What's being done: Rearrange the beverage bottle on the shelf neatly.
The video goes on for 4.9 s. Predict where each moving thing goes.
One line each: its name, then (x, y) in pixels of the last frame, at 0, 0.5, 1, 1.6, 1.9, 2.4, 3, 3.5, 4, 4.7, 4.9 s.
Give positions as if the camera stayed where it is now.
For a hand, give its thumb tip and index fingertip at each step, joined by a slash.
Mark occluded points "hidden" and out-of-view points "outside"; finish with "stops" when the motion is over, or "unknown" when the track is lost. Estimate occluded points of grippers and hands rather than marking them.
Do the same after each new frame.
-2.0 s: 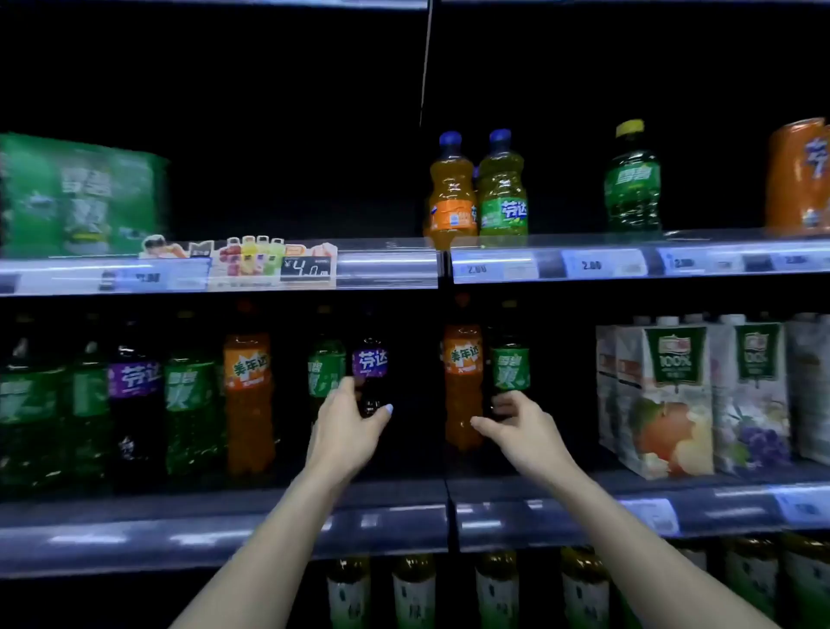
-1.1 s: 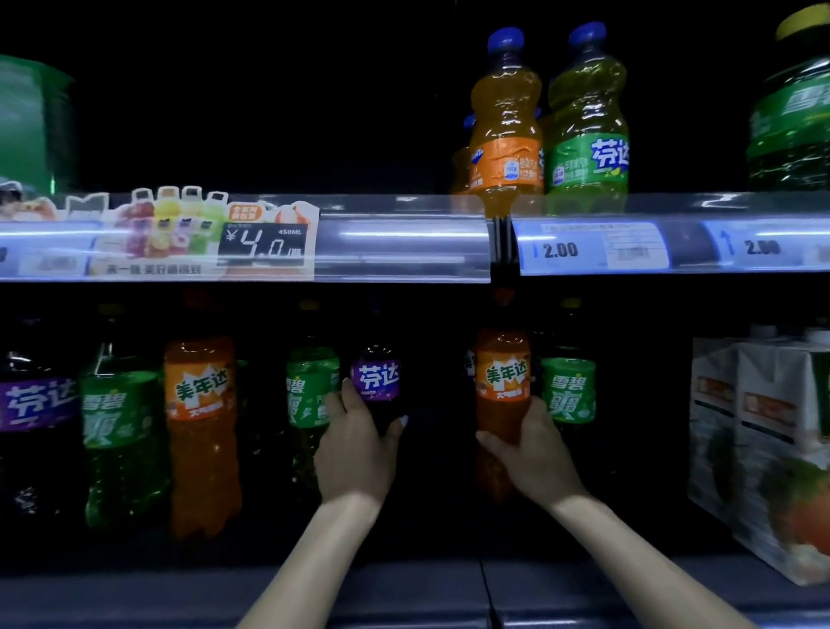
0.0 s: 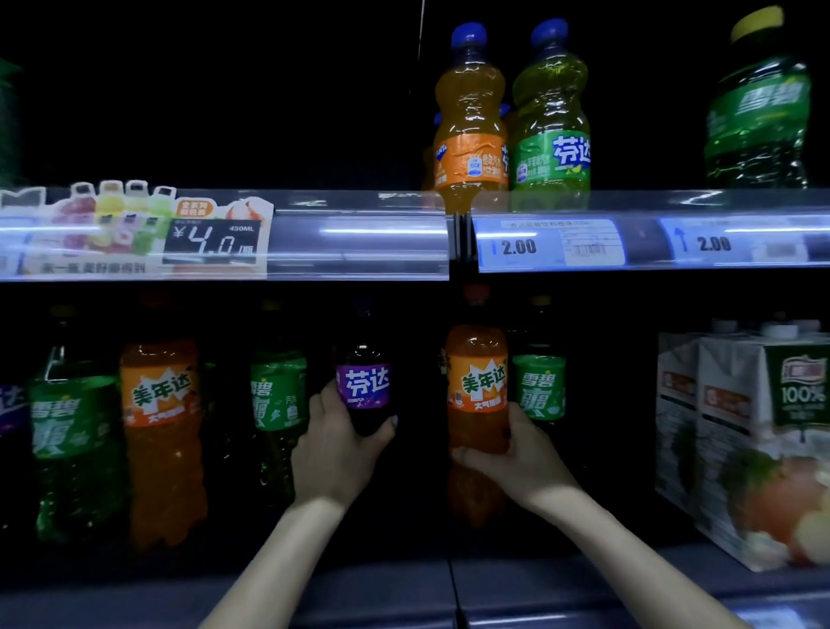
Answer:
purple Fanta bottle: (364, 405) (386, 408) (466, 395) (473, 392) stops
orange Mirinda bottle: (477, 410) (537, 432) (550, 434) (549, 435) (548, 436) (535, 437) (366, 422) (362, 400) (356, 404) stops
green Sprite bottle: (279, 407) (279, 407) (279, 407) (279, 407) (279, 407) (287, 407) (205, 444) (174, 452) (40, 467) (14, 467) (29, 463)
orange Mirinda bottle: (163, 423) (163, 423) (163, 423) (163, 423) (163, 423) (163, 423) (163, 423) (163, 423) (163, 423) (176, 420) (226, 420)
left hand: (398, 415)/(343, 383) (423, 464)/(388, 399) (486, 442)/(457, 415) (495, 435)/(451, 407) (340, 414)/(304, 390) (326, 424)/(277, 410) (260, 471)/(216, 423) (233, 477)/(180, 431) (121, 491)/(53, 439) (86, 487)/(27, 446) (97, 484)/(42, 437)
right hand: (450, 455)/(472, 413) (514, 492)/(524, 433) (527, 497)/(536, 441) (524, 498)/(533, 439) (526, 503)/(527, 438) (519, 513)/(516, 435) (340, 479)/(358, 427) (335, 445)/(362, 404) (255, 436)/(310, 376) (128, 468)/(183, 418) (179, 460)/(224, 419)

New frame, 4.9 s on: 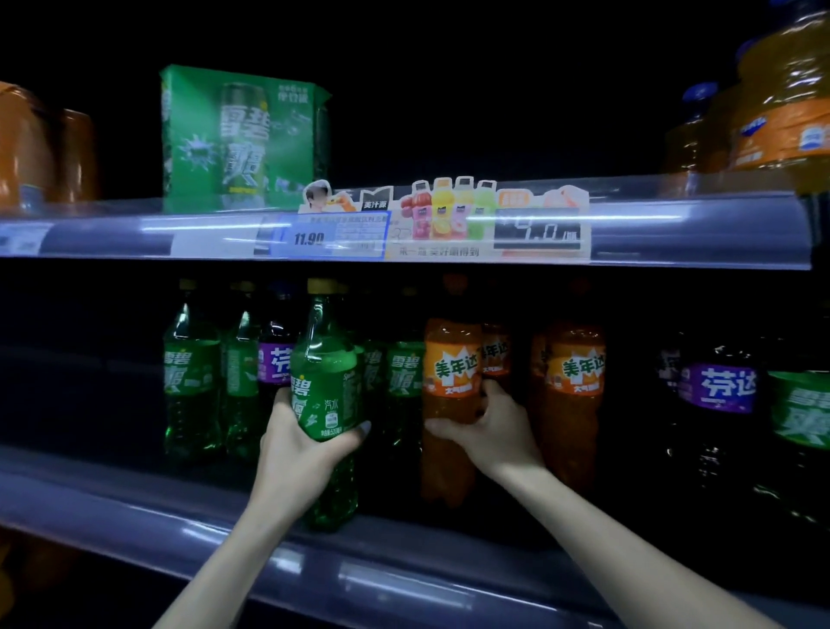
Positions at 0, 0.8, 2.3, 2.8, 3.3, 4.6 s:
green Sprite bottle: (326, 406) (392, 399) (402, 389) stops
orange Mirinda bottle: (451, 394) (495, 390) stops
purple Fanta bottle: (275, 376) (275, 376) (296, 380) (290, 383) (226, 393) (779, 452)
left hand: (373, 432)/(329, 388) (430, 424)/(392, 395) (305, 308)/(268, 303) (308, 347)/(277, 318) (249, 376)/(210, 317) (662, 426)/(639, 395)
right hand: (425, 424)/(451, 393) (458, 440)/(477, 391) (371, 381)/(407, 342) (364, 381)/(405, 344) (382, 404)/(412, 358) (768, 505)/(759, 445)

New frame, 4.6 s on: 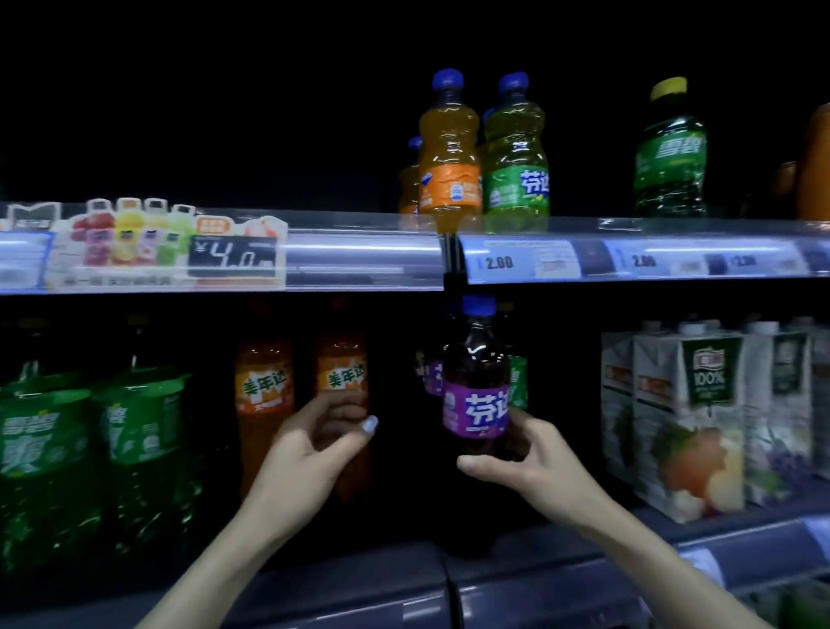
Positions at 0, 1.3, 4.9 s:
purple Fanta bottle: (476, 423) (601, 409) (496, 390)
left hand: (381, 423)/(369, 399) (562, 327)/(529, 311) unknown
right hand: (455, 469)/(457, 422) (580, 440)/(588, 410) (481, 422)/(500, 387)

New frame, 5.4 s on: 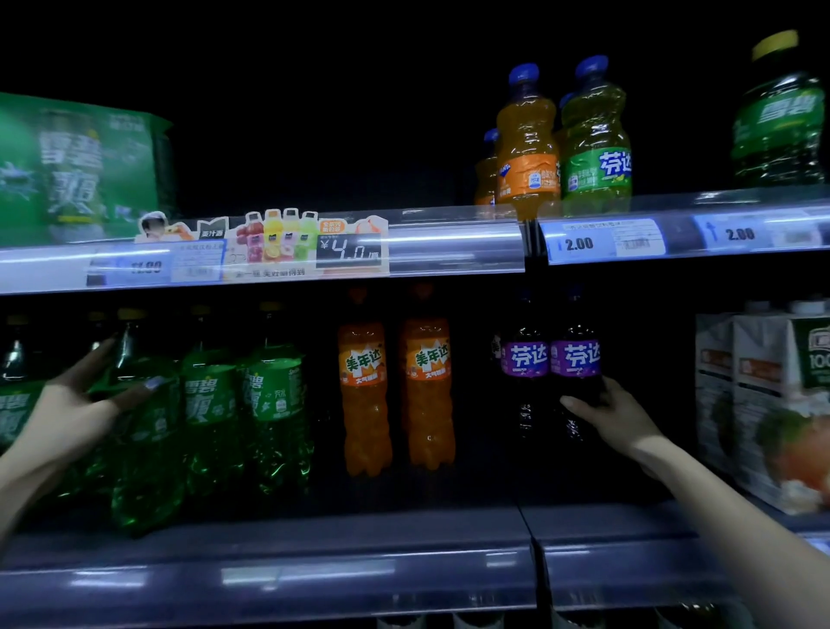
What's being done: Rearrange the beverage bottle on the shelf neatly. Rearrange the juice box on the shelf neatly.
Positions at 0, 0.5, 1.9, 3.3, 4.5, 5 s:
apple juice carton: (785, 409) (785, 409) (785, 409) (785, 409) (754, 412) (768, 411)
right hand: (562, 406)/(582, 381) (399, 440)/(398, 416) (167, 599)/(169, 522) (601, 481)/(592, 469) outside outside

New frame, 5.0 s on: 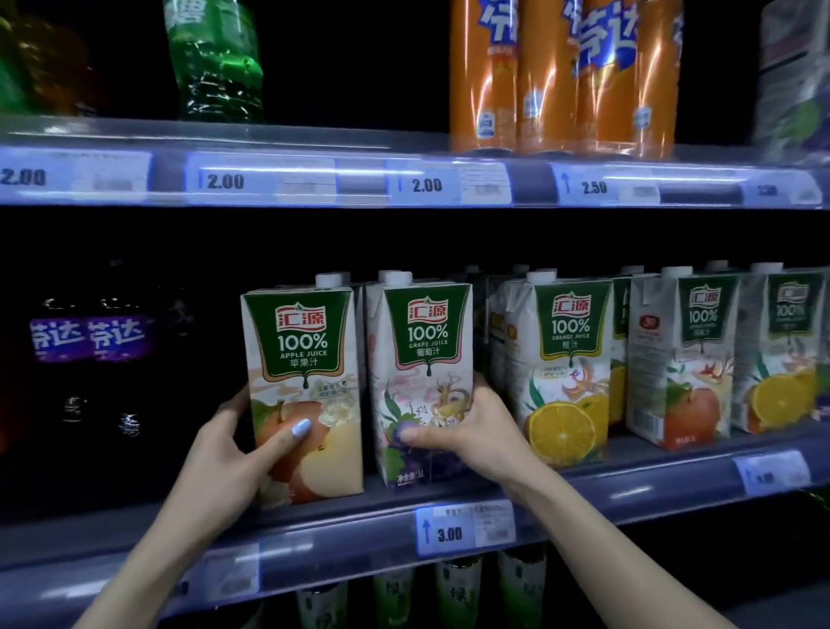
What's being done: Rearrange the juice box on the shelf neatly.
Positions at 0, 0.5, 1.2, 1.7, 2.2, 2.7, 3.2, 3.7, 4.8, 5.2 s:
grape juice carton: (423, 383) (434, 384) (466, 358) (514, 362) (541, 383) (534, 381) (582, 385) (497, 422) (283, 466) (272, 460)
apple juice carton with red fruit picture: (686, 361) (686, 361) (686, 361) (686, 361) (685, 361) (701, 363) (729, 330) (576, 375) (440, 375) (433, 382)
left hand: (309, 425)/(296, 392) (304, 399)/(233, 351) (473, 389)/(443, 373) (482, 368)/(445, 359) (496, 378)/(481, 375) (493, 375)/(469, 366) (528, 381)/(484, 358) (455, 403)/(410, 378) (295, 440)/(290, 412) (290, 436)/(285, 411)
right hand: (405, 445)/(417, 410) (399, 439)/(431, 407) (429, 420)/(447, 352) (565, 366)/(557, 321) (678, 371)/(706, 349) (681, 390)/(680, 365) (709, 382)/(697, 330) (588, 445)/(569, 364) (403, 408)/(467, 353) (404, 414)/(426, 406)

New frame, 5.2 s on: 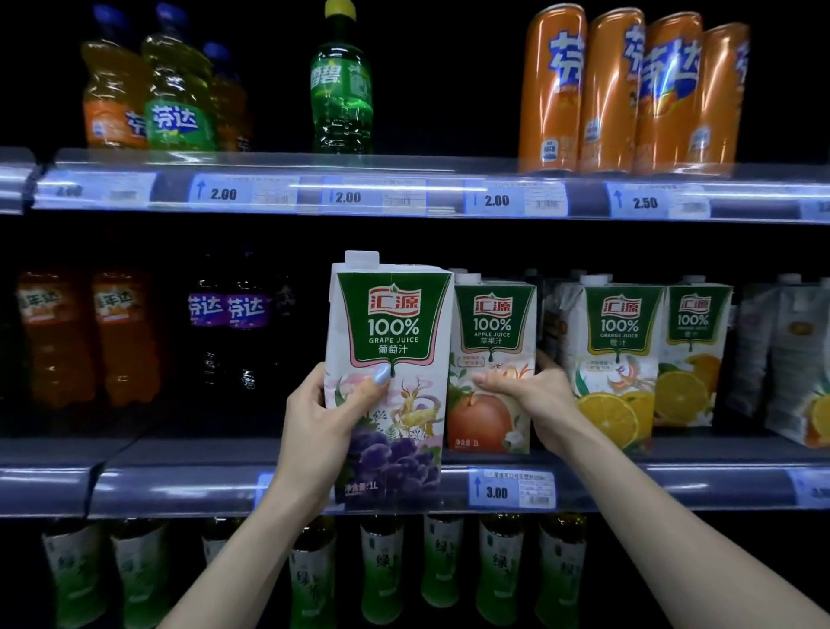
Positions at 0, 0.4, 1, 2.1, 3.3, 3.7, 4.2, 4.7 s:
grape juice carton: (388, 383) (377, 377) (340, 375) (722, 409) (825, 354) outside (792, 357) (828, 350)
apple juice carton with red fruit picture: (490, 367) (490, 367) (489, 367) (449, 367) stops
orange juice carton: (804, 366) (804, 366) (804, 366) (804, 366) (806, 371) (804, 373) outside outside
left hand: (387, 382)/(379, 369) (382, 373)/(371, 360) (350, 382)/(337, 365) (743, 404)/(698, 388) outside/(773, 337) outside/(791, 345) (811, 341)/(759, 338) outside/(792, 328)
right hand: (466, 386)/(483, 387) (462, 385)/(483, 401) (471, 382)/(490, 365) (750, 405)/(722, 375) (828, 384)/outside outside/(819, 371) outside outside

